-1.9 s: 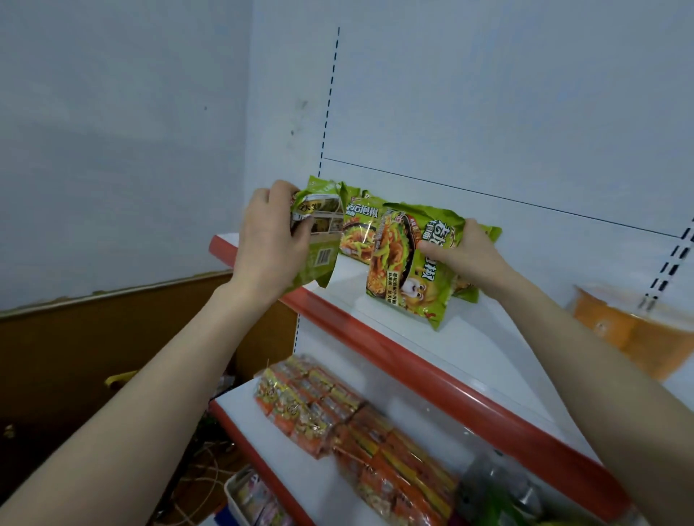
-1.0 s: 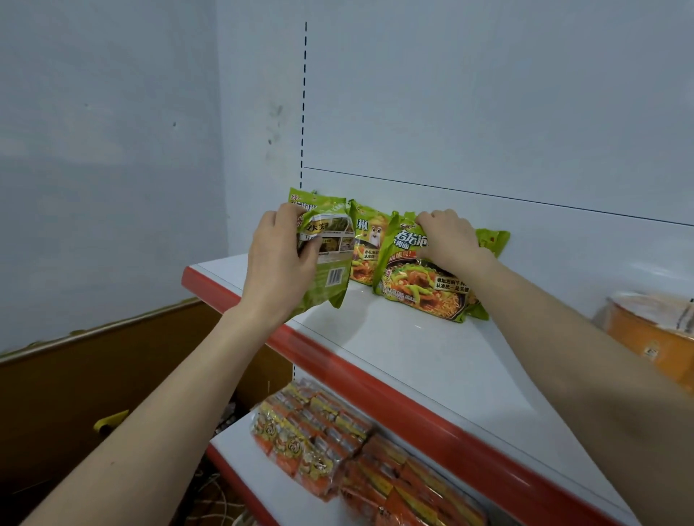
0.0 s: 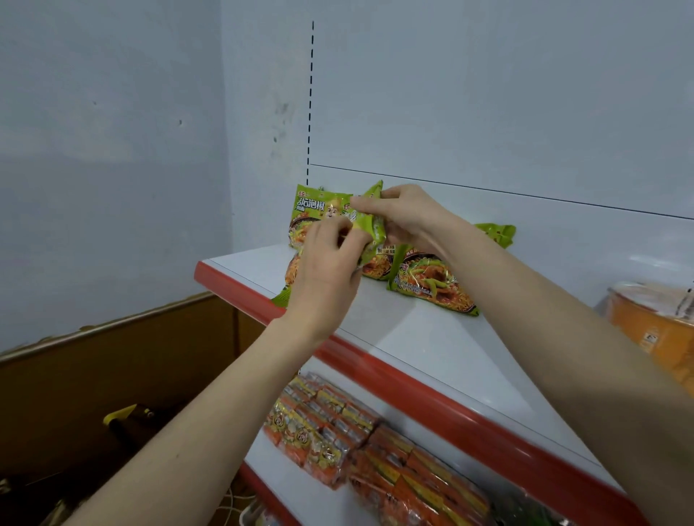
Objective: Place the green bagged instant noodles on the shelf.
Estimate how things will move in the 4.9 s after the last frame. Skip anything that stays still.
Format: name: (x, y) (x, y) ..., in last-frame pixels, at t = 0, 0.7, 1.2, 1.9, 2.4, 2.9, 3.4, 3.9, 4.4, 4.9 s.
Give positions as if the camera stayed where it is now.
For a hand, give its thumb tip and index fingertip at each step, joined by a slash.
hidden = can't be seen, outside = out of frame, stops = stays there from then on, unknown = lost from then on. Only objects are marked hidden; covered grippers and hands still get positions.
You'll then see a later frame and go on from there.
green instant noodle bag: (331, 231) (312, 230) (312, 202) (302, 222) (304, 224) (301, 222) (287, 229) stops
left hand: (347, 262)/(359, 235) (275, 240)/(274, 239) (292, 270)/(293, 272) (290, 277)/(274, 297) (290, 277)/(276, 298) (284, 277)/(276, 289) (101, 448)/(98, 459) outside outside outside
right hand: (346, 202)/(358, 212) (336, 183)/(346, 179) (332, 194)/(351, 173) (314, 210)/(324, 200) (324, 214)/(327, 202) (296, 190)/(299, 191) (114, 309)/(124, 310) outside outside outside

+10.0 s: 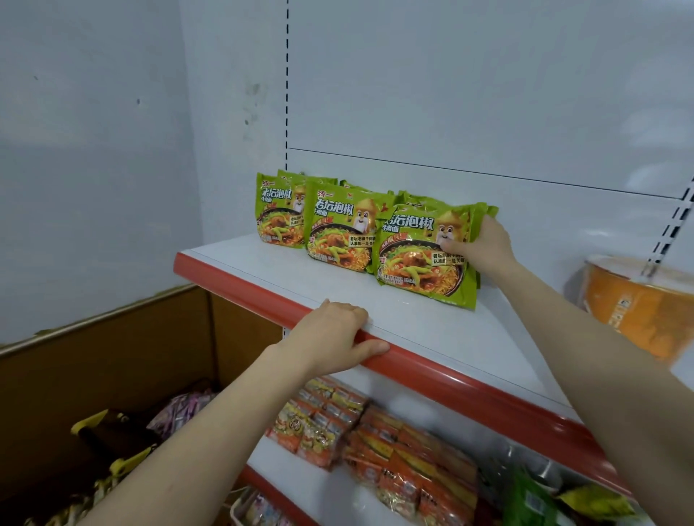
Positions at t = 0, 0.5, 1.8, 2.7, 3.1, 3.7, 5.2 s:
green instant noodle bag: (429, 253) (425, 251) hidden hidden hidden hidden (402, 246)
green instant noodle bag: hidden hidden outside outside outside outside (172, 265)
green instant noodle bag: hidden hidden outside outside outside outside (32, 404)
left hand: (388, 340)/(359, 329) (390, 339)/(362, 326) outside outside outside outside (36, 310)/(36, 299)
right hand: (436, 243)/(457, 228) (435, 231)/(459, 226) outside outside outside outside (249, 199)/(246, 191)

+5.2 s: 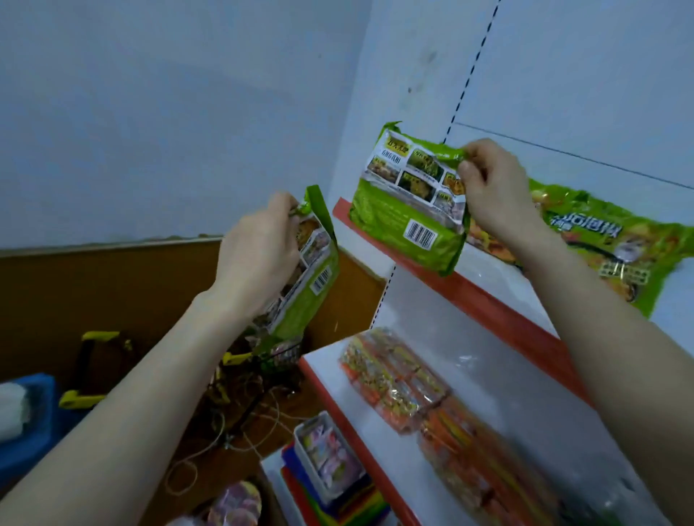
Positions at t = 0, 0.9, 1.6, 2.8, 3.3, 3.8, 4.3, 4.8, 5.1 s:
green instant noodle bag: (412, 201) (428, 225) (431, 228) (427, 177) (429, 184) (430, 178) stops
green instant noodle bag: (298, 277) (332, 249) (326, 253) (338, 249) (342, 247) (365, 165) (375, 210) (400, 174) (466, 160)
left hand: (296, 210)/(290, 201) (343, 201)/(342, 199) (338, 209)/(336, 207) (338, 212)/(338, 209) (340, 210)/(339, 208) (349, 164)/(346, 168) (351, 178)/(343, 161) (356, 172)/(365, 181) (432, 190)/(419, 182)
right hand: (466, 160)/(459, 153) (479, 207)/(487, 237) (411, 212)/(390, 194) (467, 169)/(464, 177) (465, 172)/(465, 180) (380, 137)/(371, 181) (399, 189)/(393, 166) (458, 152)/(435, 168) (494, 171)/(520, 158)

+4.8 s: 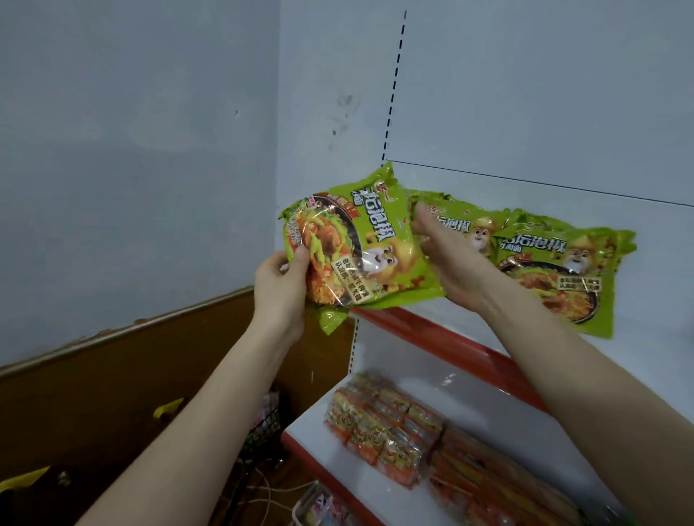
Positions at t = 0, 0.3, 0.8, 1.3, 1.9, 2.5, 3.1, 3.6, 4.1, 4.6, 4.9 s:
green instant noodle bag: (356, 247) (414, 215) (446, 248) (448, 250) (457, 243) stops
left hand: (306, 245)/(317, 253) (389, 248)/(372, 238) (435, 320)/(414, 306) (443, 320)/(419, 290) outside outside outside outside outside outside outside
right hand: (408, 209)/(388, 227) (445, 219)/(465, 200) (464, 236)/(472, 210) (456, 223)/(456, 202) (244, 379)/(241, 370) outside outside outside outside outside outside

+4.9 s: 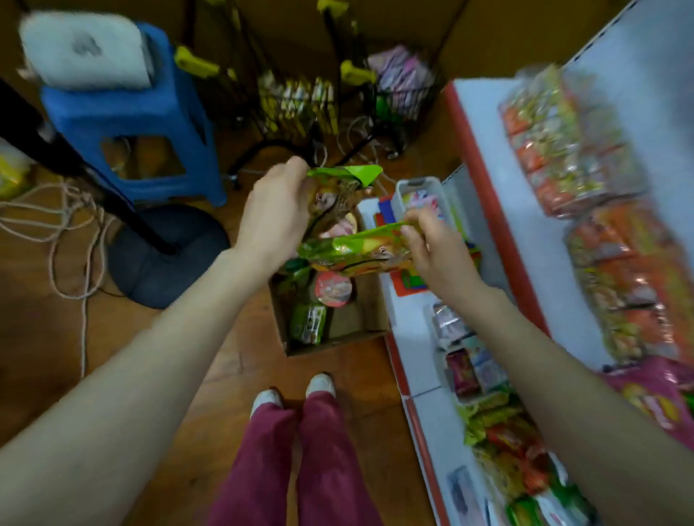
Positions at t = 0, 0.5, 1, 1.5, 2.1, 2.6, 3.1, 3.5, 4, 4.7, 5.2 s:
green instant noodle bag: (358, 252) outside hidden hidden hidden hidden hidden hidden hidden hidden hidden
green instant noodle bag: (334, 201) hidden hidden hidden hidden hidden hidden hidden hidden outside hidden

